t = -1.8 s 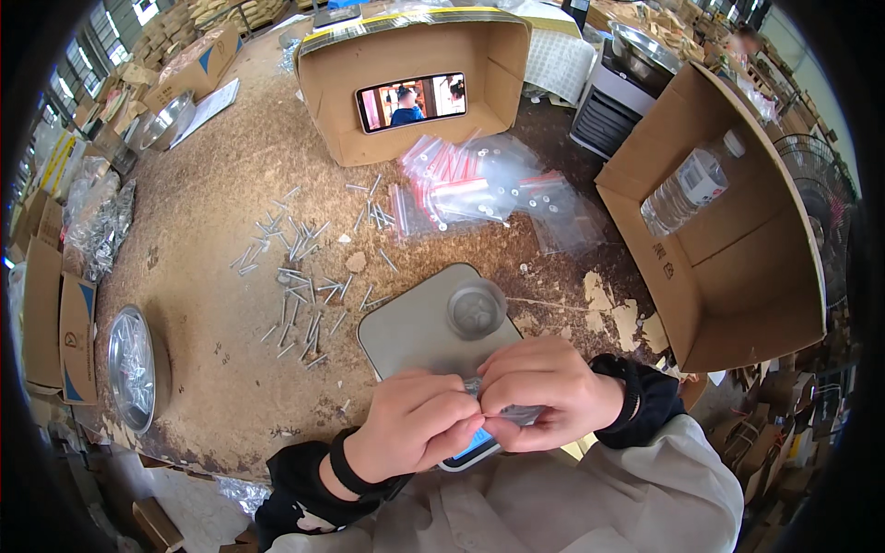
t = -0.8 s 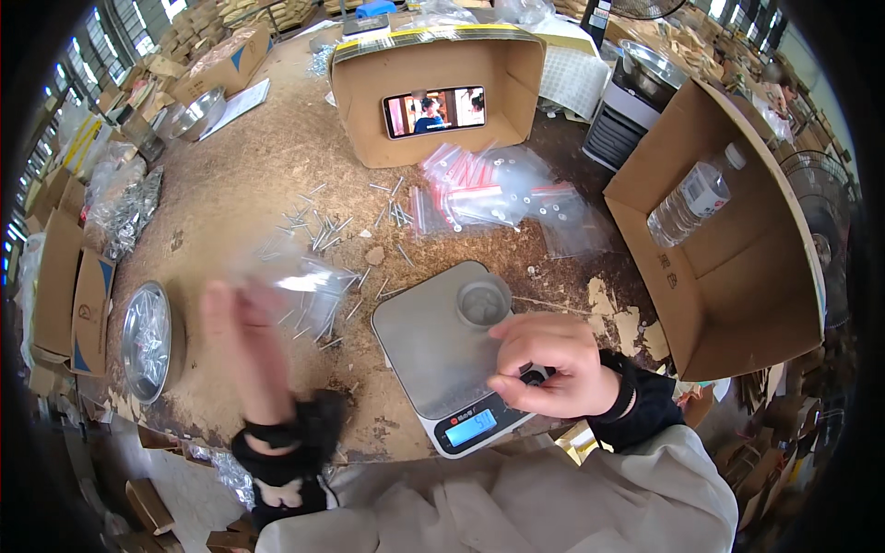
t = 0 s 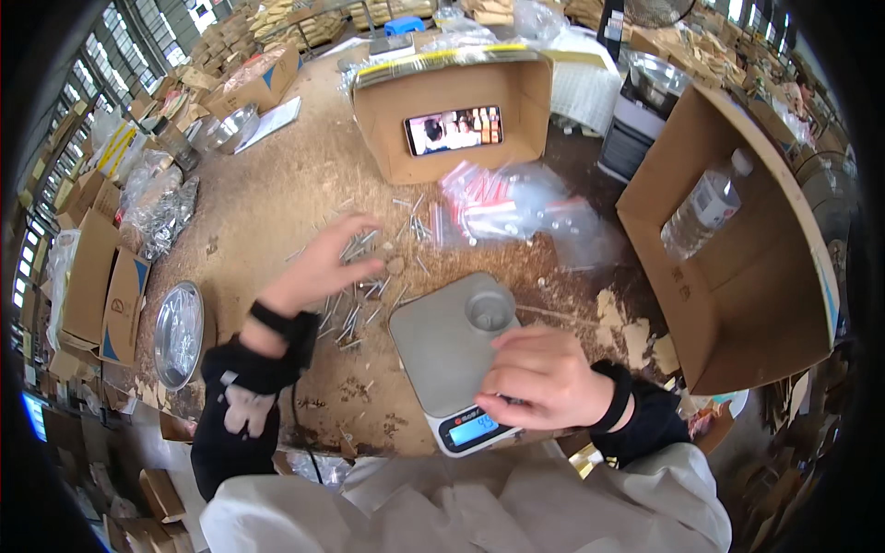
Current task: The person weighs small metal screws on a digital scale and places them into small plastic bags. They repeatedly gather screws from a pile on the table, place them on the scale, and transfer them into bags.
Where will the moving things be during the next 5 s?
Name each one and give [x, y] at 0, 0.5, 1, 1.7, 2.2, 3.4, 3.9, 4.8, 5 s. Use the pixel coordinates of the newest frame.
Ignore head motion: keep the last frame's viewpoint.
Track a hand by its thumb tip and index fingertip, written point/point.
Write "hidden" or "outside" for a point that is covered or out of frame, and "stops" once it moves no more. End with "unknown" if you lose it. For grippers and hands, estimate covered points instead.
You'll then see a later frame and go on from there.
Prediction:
pile of silver screws: [353, 283] [369, 277] [348, 283] [357, 289] [353, 285] [346, 248] [348, 241] [335, 265] [335, 265]
left hand: [380, 267]/[380, 225] [430, 247]/[423, 227] [359, 256]/[356, 240] [369, 259]/[358, 257] [362, 266]/[362, 257] [386, 340]/[409, 300] [375, 304]/[398, 261] [325, 228]/[327, 200] [359, 207]/[357, 198]
right hand: [479, 394]/[494, 389] [472, 414]/[491, 406] [487, 421]/[490, 412] [476, 427]/[481, 419] [485, 421]/[490, 413] [489, 422]/[487, 411] [489, 424]/[487, 413] [489, 416]/[491, 408] [486, 407]/[490, 395]

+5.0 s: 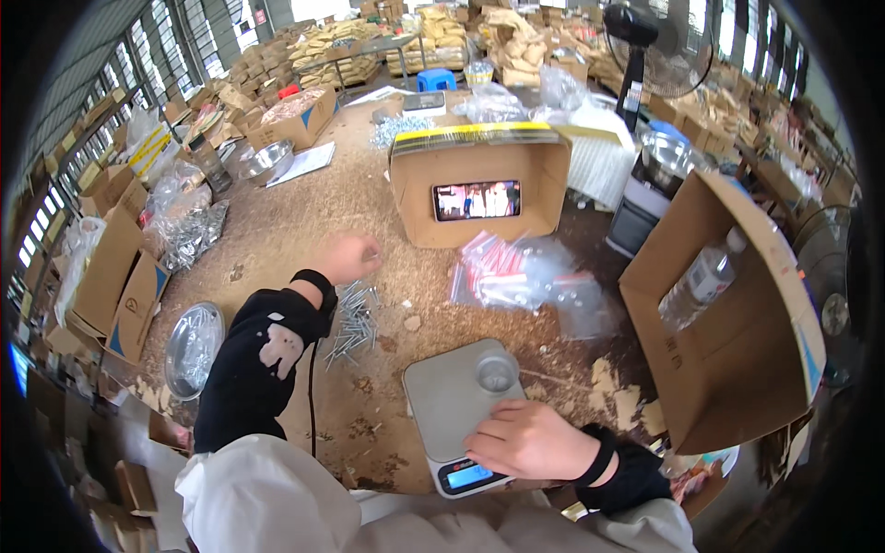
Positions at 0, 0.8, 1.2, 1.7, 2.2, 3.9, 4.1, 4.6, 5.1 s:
small translucent plastic cup: [496, 372] [496, 372] [495, 374] [401, 274] hidden [465, 394] stops
small clear zip bag: hidden hidden hidden hidden hidden hidden [573, 298] [564, 301] [539, 321]
left hand: [374, 264]/[373, 256] [324, 309]/[320, 289] [355, 320]/[343, 295] [351, 321]/[342, 303] [353, 324]/[351, 310] [336, 327]/[335, 307] [320, 320]/[323, 313] [333, 327]/[334, 319] [346, 355]/[345, 346]
right hand: [479, 458]/[484, 448] [476, 450]/[483, 444] [497, 400]/[484, 331] [412, 289]/[386, 246] [382, 311]/[371, 298] [507, 363]/[501, 313] [572, 323]/[586, 307] [565, 311]/[572, 309] [546, 326]/[553, 325]

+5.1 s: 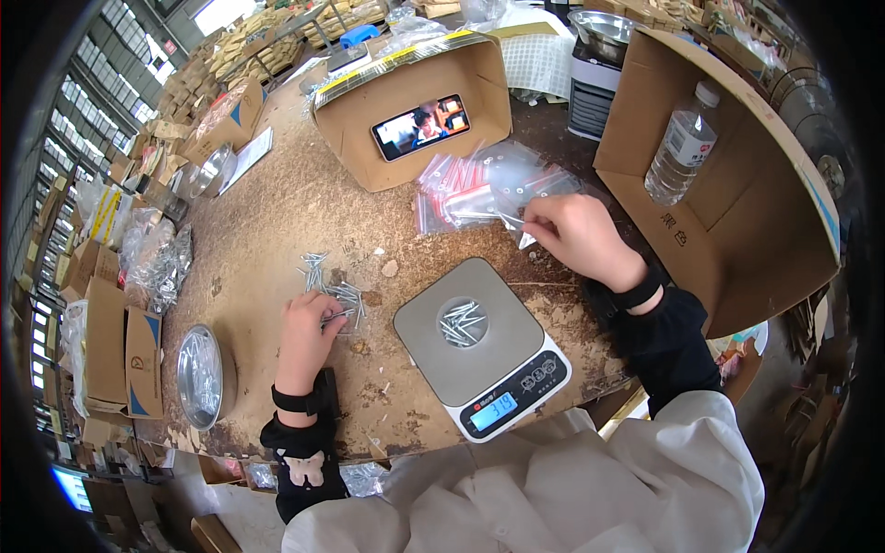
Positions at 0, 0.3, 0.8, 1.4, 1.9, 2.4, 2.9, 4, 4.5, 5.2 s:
small translucent plastic cup: [462, 322] [462, 322] [462, 322] [462, 322] [462, 322] [462, 322] [464, 320] [506, 334] [486, 310] [475, 320]
small clear zip bag: [523, 225] [517, 229] [505, 380] [498, 395] [490, 381] [476, 407] [398, 342] [483, 368] [437, 351] [465, 375]
handful of silver screws: [460, 324] [460, 324] [460, 324] [460, 324] [460, 324] [460, 324] [461, 322] [482, 367] [438, 354] [463, 378]
left hand: [340, 322]/[336, 313] [347, 302]/[337, 300] [465, 361]/[440, 294] [479, 418]/[449, 401] [496, 425]/[489, 415] [497, 415]/[485, 379] [425, 334]/[411, 318] [517, 389]/[506, 346] [483, 362]/[438, 301] [505, 395]/[481, 325]
right hand: [530, 228]/[538, 226] [524, 230]/[533, 228] [512, 381]/[518, 371] [522, 411]/[498, 394] [507, 407]/[492, 403] [511, 420]/[508, 420] [492, 361]/[455, 270] [515, 357]/[477, 284] [505, 340]/[475, 271] [500, 388]/[508, 381]

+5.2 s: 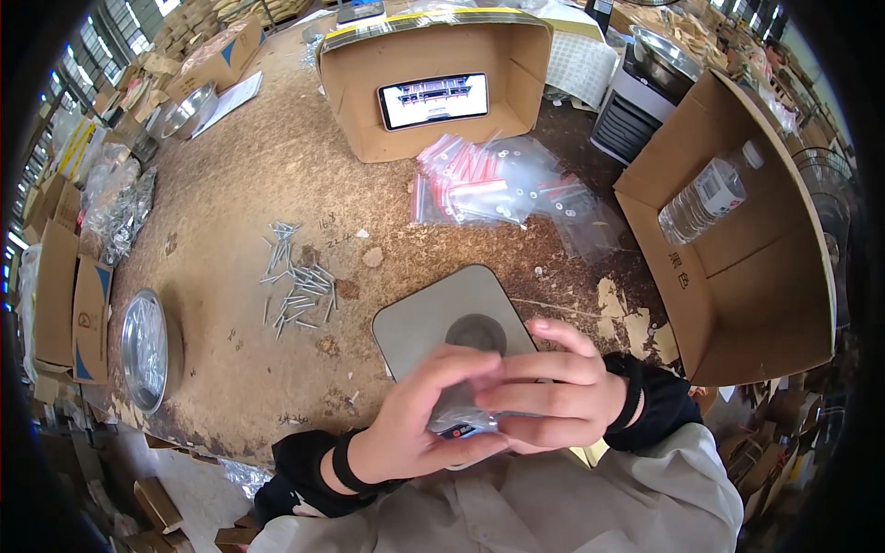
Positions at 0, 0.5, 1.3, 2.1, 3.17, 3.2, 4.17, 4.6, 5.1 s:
small translucent plastic cup: [476, 339] [476, 339] [476, 339] [476, 339] [475, 340] [472, 339] [319, 277] [307, 263] [434, 353]
small clear zip bag: [463, 409] [502, 408] [469, 419] [147, 349] hidden hidden hidden hidden hidden
handful of silver screws: hidden hidden hidden hidden hidden hidden [316, 277] [304, 271] [431, 353]
left hand: [504, 435]/[496, 360] [492, 428]/[485, 417] [428, 440]/[416, 433] [156, 354]/[144, 345] [322, 318]/[298, 259] [318, 318]/[292, 259] [315, 288]/[308, 275] [270, 258]/[277, 244] [224, 255]/[233, 243]
right hand: [499, 427]/[510, 421] [506, 422]/[511, 408] [515, 431]/[519, 426] [507, 415]/[519, 408] [484, 371]/[462, 284] [484, 369]/[460, 282] [333, 301]/[305, 268] [316, 302]/[304, 249] [455, 385]/[419, 321]

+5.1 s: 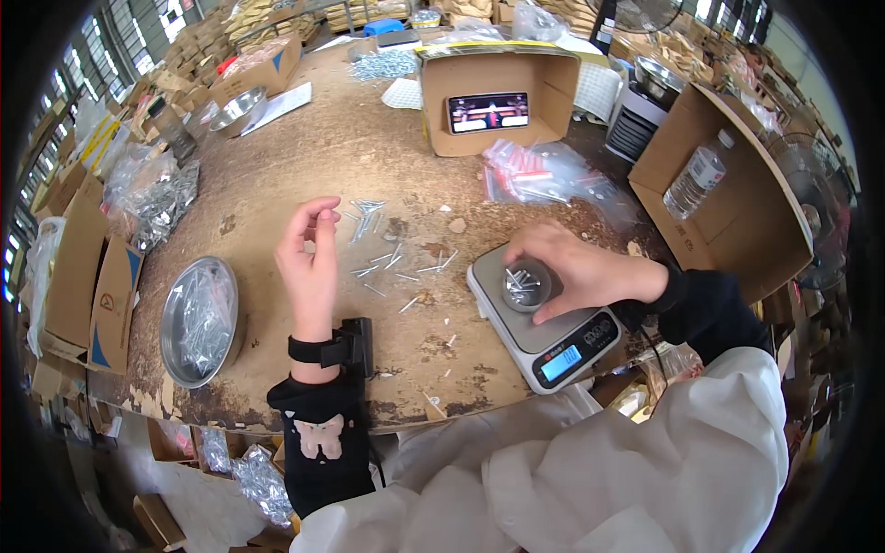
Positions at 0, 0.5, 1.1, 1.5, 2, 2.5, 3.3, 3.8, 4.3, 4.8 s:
small clear zip bag: hidden hidden hidden hidden hidden [588, 194] [555, 323] [554, 332] [571, 395] [471, 289]
left hand: [326, 211]/[334, 203] [350, 237]/[343, 226] [354, 291]/[346, 280] [353, 294]/[348, 287] [488, 296]/[487, 273] [403, 225]/[399, 224] [539, 370]/[528, 343] [542, 359]/[536, 354] [554, 377]/[548, 366] [507, 330]/[475, 270]
right hand: [539, 317]/[510, 262] [581, 193]/[577, 171] [589, 215]/[579, 195] [590, 216]/[580, 200] [591, 206]/[580, 191] [600, 212]/[602, 207] [582, 324]/[570, 318] [576, 358]/[567, 357] [611, 385]/[602, 385] [563, 298]/[553, 243]

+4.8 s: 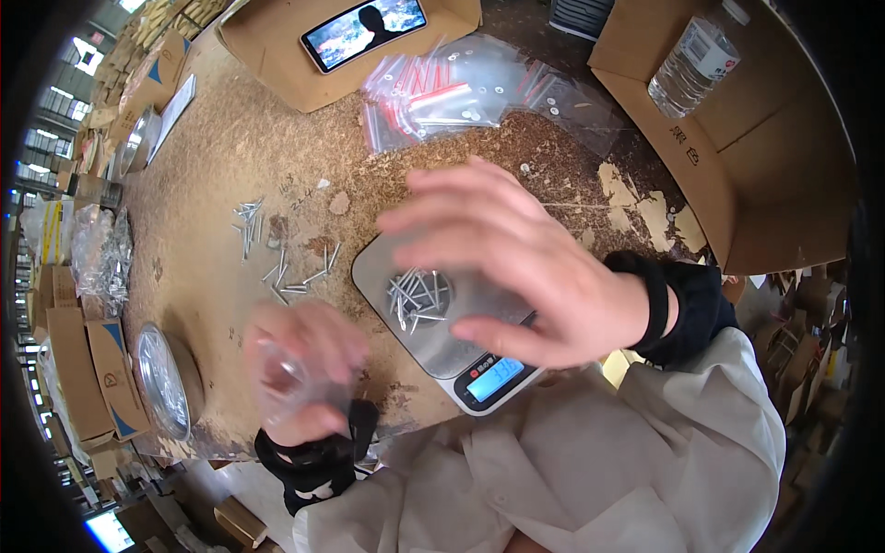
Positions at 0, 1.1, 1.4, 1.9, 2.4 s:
small translucent plastic cup: [420, 297] [488, 334] [498, 317] [456, 239] [452, 235]
small clear zip bag: [288, 383] [420, 356] [447, 349] [413, 335] [461, 350]
handful of silver screws: [416, 299] hidden hidden [415, 344] [461, 356]
left hand: [352, 421]/[295, 344] [507, 374]/[501, 287] [507, 380]/[506, 295] [462, 359]/[442, 306] [479, 387]/[478, 309]
right hand: [456, 335]/[404, 270] [477, 360]/[424, 257] [481, 341]/[444, 262] [473, 273]/[438, 200] [478, 367]/[503, 346]

